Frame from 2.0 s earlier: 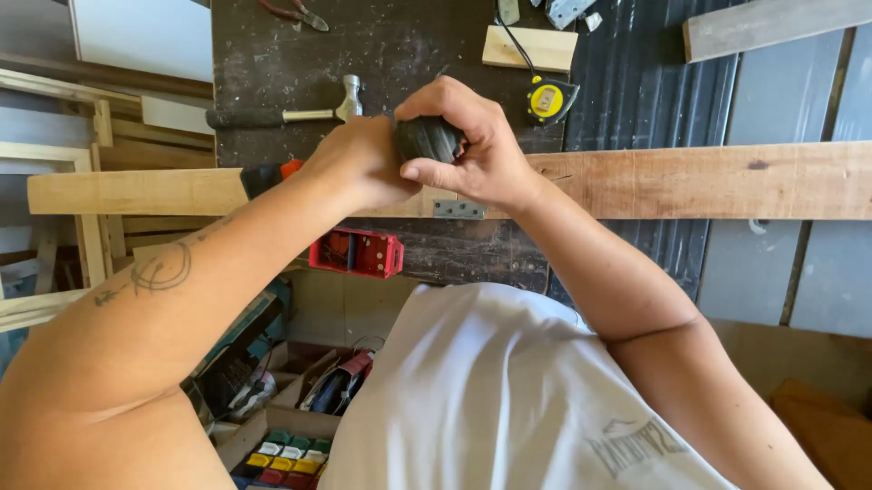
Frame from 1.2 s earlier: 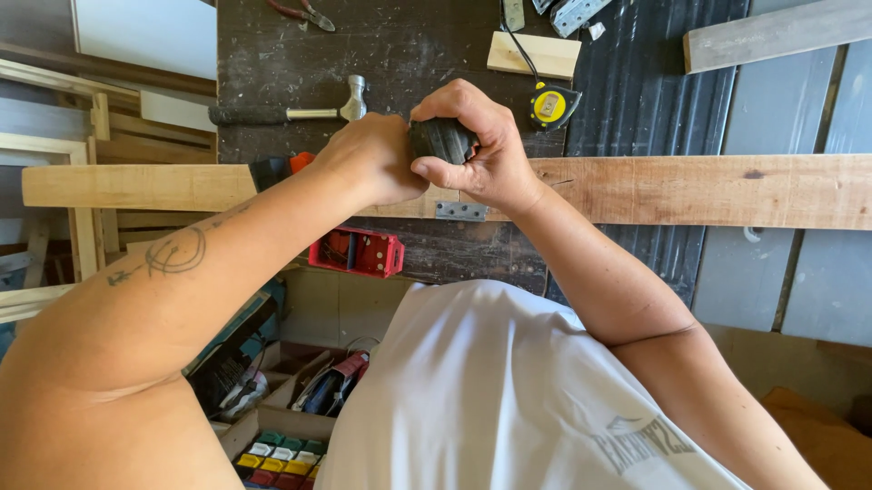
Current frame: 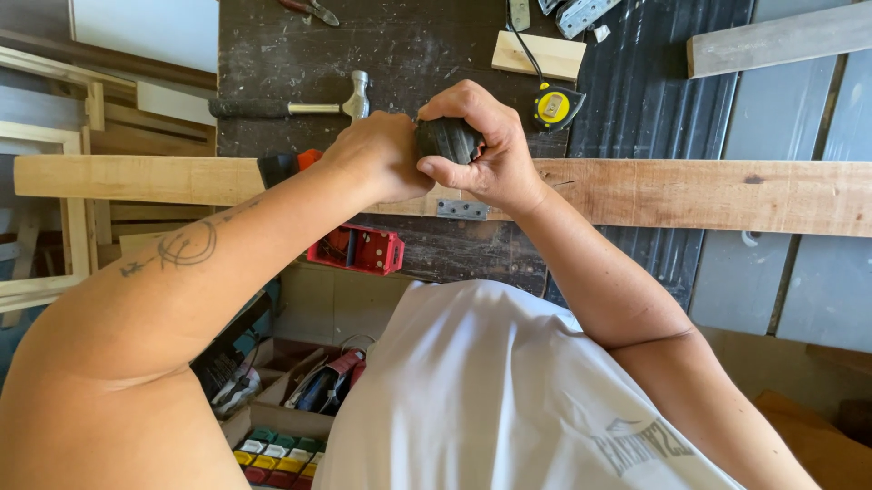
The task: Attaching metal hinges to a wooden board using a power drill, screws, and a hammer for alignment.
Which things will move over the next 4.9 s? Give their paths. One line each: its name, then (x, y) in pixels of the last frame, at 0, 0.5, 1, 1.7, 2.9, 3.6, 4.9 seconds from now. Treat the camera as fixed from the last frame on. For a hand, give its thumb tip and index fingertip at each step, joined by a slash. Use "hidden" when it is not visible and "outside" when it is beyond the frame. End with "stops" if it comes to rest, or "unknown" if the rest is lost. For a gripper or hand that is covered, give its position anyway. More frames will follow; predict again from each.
orange and grey cordless drill: (441, 142) (442, 145) (447, 137) (461, 135) (465, 136) (406, 149) (277, 262)
left hand: (418, 172)/(410, 176) (431, 170)/(415, 171) (425, 167)/(411, 165) (431, 166)/(427, 166) (427, 162)/(428, 165) (391, 183)/(378, 186) (313, 281)/(306, 306)
right hand: (420, 162)/(423, 118) (422, 174)/(423, 121) (493, 173)/(498, 171) (476, 180)/(501, 167) (471, 179)/(506, 167) (480, 163)/(478, 159) (473, 179)/(472, 161)

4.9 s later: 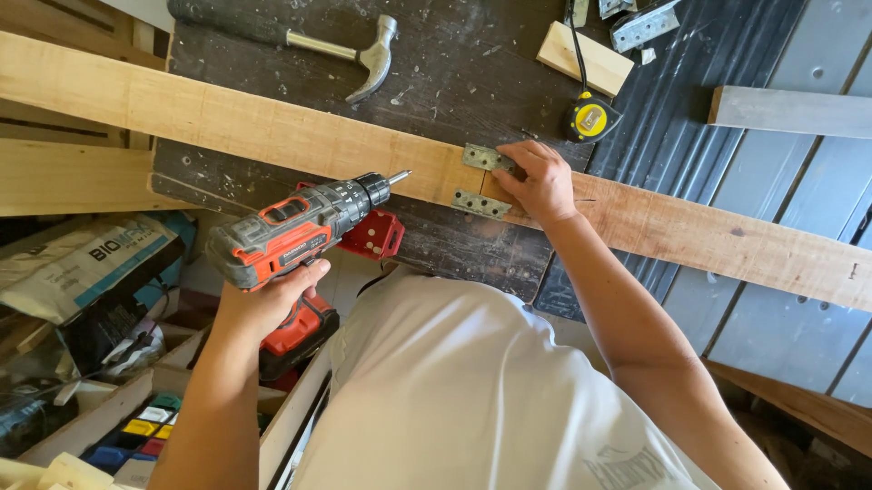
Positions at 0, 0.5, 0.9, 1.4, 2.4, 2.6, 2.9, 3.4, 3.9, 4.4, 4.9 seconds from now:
orange and grey cordless drill: (289, 240) (281, 244) (288, 241) (313, 226) (470, 37) (470, 45) stops
left hand: (322, 264)/(311, 292) (315, 270)/(302, 299) (324, 266)/(313, 292) (350, 248)/(334, 272) (461, 32)/(464, 11) (455, 32)/(466, 10) (442, 63)/(470, 16) (446, 203)/(484, 152) (445, 209)/(487, 155) (444, 209)/(485, 160) (448, 208)/(483, 167)
right hand: (496, 172)/(499, 152) (494, 173)/(499, 152) (496, 170)/(501, 154) (490, 165)/(499, 152) (475, 230)/(491, 135) (479, 222)/(490, 138) (481, 223)/(493, 140) (490, 226)/(503, 140) stops

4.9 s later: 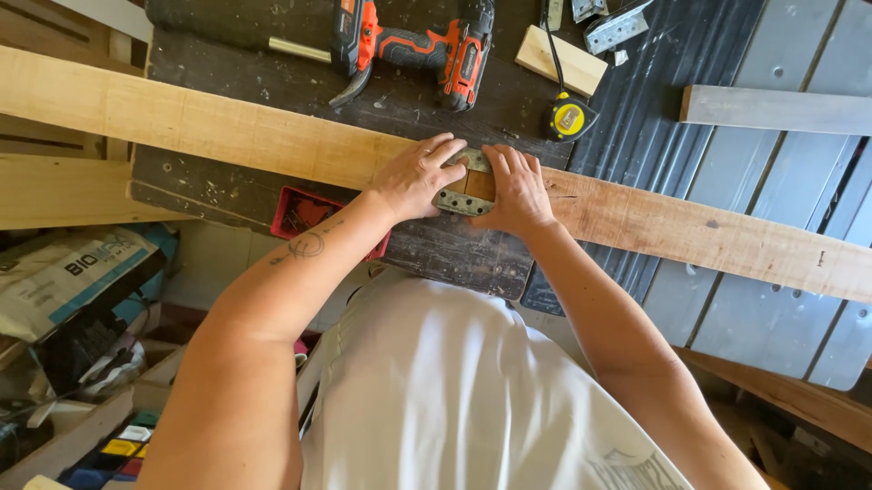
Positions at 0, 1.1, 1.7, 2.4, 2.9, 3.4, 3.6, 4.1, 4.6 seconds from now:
small black screw: hidden hidden hidden (494, 138) (489, 159) (488, 159) (490, 160) stops
right hand: (471, 225)/(484, 149) (468, 218)/(479, 170) (476, 195)/(491, 174) (497, 142)/(494, 136) (492, 158)/(492, 158) (490, 159)/(487, 158) (493, 152)/(497, 148) (497, 166)/(498, 161) (497, 164)/(493, 163)

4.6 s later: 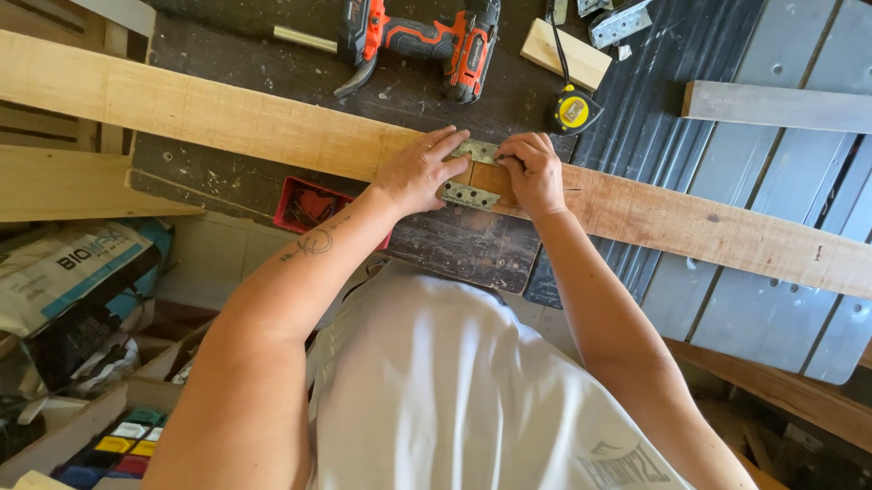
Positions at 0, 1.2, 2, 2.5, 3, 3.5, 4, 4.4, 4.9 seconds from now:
orange and grey cordless drill: (444, 44) (422, 69) (482, 144) (498, 140) (524, 138) (530, 138) (523, 138) (522, 139) (519, 144)
left hand: (435, 205)/(470, 164) (440, 122)/(412, 90) (489, 179)/(459, 165) (503, 177)/(460, 165) (531, 173)/(483, 168) (539, 175)/(484, 171) (529, 169)/(482, 168) (533, 172)/(481, 163) (530, 181)/(480, 167)
right hand: (502, 157)/(499, 156) (496, 158)/(498, 159) (488, 158)/(491, 162) (486, 159)/(493, 163) (482, 164)/(492, 160) (480, 165)/(487, 161) (483, 162)/(487, 160) (482, 163)/(487, 160) (479, 230)/(502, 129)

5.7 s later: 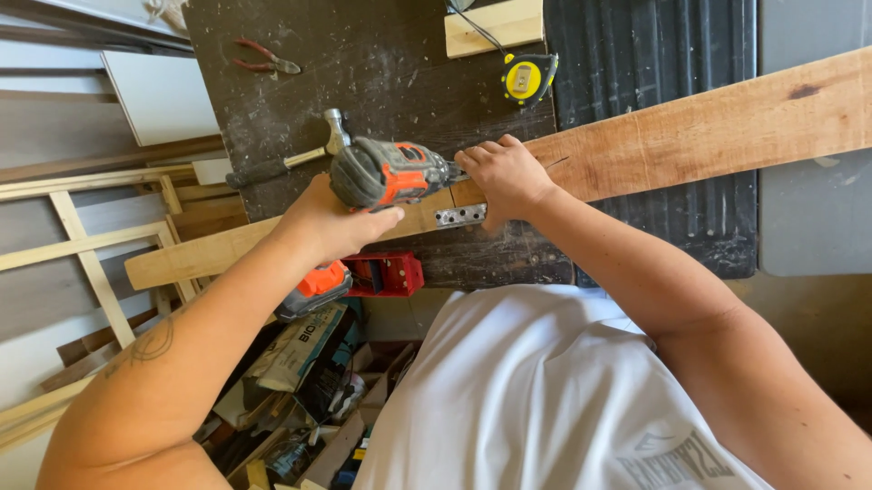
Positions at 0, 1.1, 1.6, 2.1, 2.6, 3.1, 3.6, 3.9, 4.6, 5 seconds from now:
orange and grey cordless drill: (384, 177) (393, 175) (397, 197) (249, 349) (270, 401) (262, 395) (285, 380) (287, 373) (326, 239) (357, 213)
small black screw: hidden hidden hidden hidden hidden hidden (367, 277) (394, 266) (439, 176) hidden
left hand: (398, 208)/(374, 226) (411, 208)/(387, 223) (425, 229)/(391, 225) (285, 345)/(281, 350) (294, 403)/(293, 411) (295, 392)/(297, 407) (310, 391)/(309, 406) (320, 388)/(317, 389) (348, 291)/(338, 285) (360, 260)/(343, 264)
right hand: (491, 225)/(460, 157) (491, 222)/(459, 157) (492, 229)/(460, 155) (413, 264)/(416, 260) (375, 278)/(377, 280) (357, 284)/(352, 279) (363, 284)/(353, 281) (389, 275)/(383, 271) (426, 185)/(422, 184) (453, 166)/(460, 177)

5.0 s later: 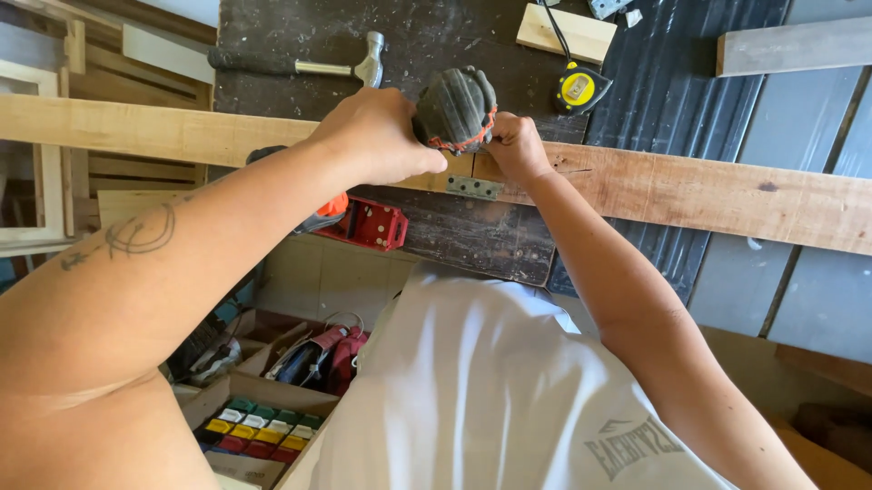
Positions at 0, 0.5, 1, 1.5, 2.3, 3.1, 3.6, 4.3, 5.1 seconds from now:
orange and grey cordless drill: (451, 116) (453, 114) (461, 109) (463, 111) (466, 109) (464, 109) (466, 108) (365, 134) (174, 321)
left hand: (431, 166)/(406, 166) (422, 159)/(403, 162) (420, 152)/(412, 152) (427, 160)/(420, 157) (432, 158)/(423, 155) (429, 157)/(427, 155) (435, 157)/(433, 151) (369, 179)/(368, 173) (235, 324)/(218, 330)
right hand: (485, 137)/(491, 149) (480, 139)/(477, 140) (498, 145)/(501, 158) (453, 122)/(447, 83) (459, 118)/(450, 80) (458, 115)/(449, 82) (461, 112)/(451, 79) (525, 83)/(517, 76) (349, 226)/(352, 224)

